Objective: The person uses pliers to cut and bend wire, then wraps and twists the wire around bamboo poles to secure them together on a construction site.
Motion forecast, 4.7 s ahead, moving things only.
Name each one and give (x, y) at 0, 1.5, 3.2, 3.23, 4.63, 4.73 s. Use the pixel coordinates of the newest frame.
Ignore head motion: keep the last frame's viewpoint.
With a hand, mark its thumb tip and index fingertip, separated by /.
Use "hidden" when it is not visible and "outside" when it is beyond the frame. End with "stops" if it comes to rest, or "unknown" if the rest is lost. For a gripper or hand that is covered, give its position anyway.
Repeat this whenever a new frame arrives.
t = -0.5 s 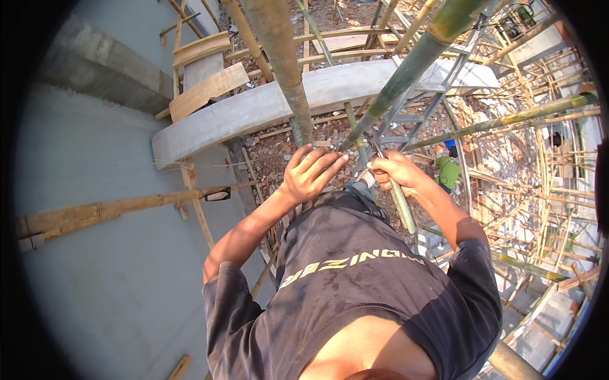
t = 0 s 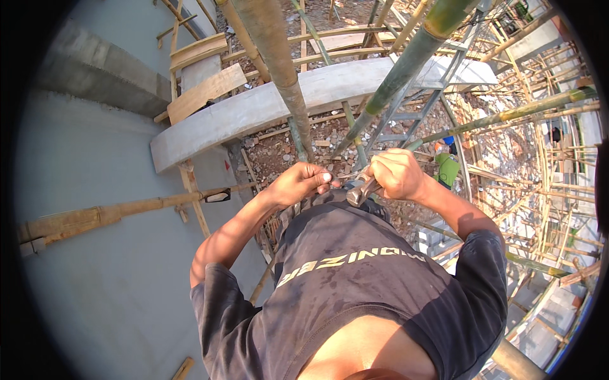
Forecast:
long-handled metal pliers: (369, 184) (380, 194) (388, 196) (388, 196) (394, 191) (393, 192)
thin metal tie wire: (343, 178) (333, 179) (276, 147) (276, 147) (275, 163) (327, 171)
left hand: (330, 176)/(328, 191) (310, 178)/(318, 169) (321, 177)/(328, 170) (320, 177)/(324, 171) (316, 178)/(319, 168) (316, 180)/(311, 176)
right hand: (370, 179)/(377, 174) (350, 177)/(360, 178) (353, 178)/(363, 179) (352, 178)/(363, 180) (368, 171)/(377, 173) (367, 177)/(374, 179)

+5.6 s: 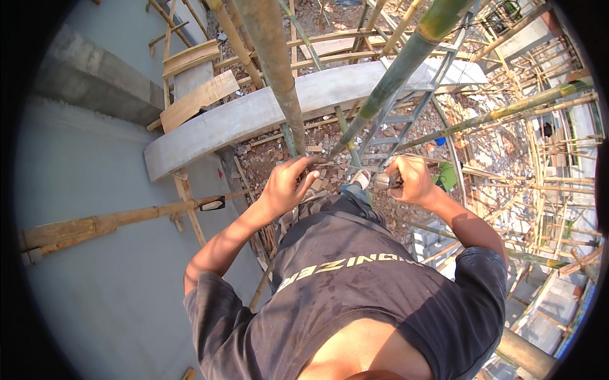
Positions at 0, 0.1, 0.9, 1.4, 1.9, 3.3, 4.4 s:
long-handled metal pliers: (390, 179) (391, 172) (379, 196) (399, 197) (396, 175) (384, 189) (408, 177)
thin metal tie wire: (335, 164) (335, 164) (346, 175) (360, 200) (349, 172) (348, 188) (340, 172)
left hand: (319, 175)/(319, 166) (320, 171)/(322, 159) (329, 173)/(329, 166) (345, 200)/(347, 210) (329, 188)/(334, 170) (332, 187)/(319, 205) (327, 177)/(319, 176)
right hand: (382, 182)/(393, 173) (380, 181)/(392, 172) (377, 196)/(388, 188) (389, 201)/(397, 201) (385, 175)/(397, 174) (375, 197)/(385, 186) (398, 184)/(403, 181)

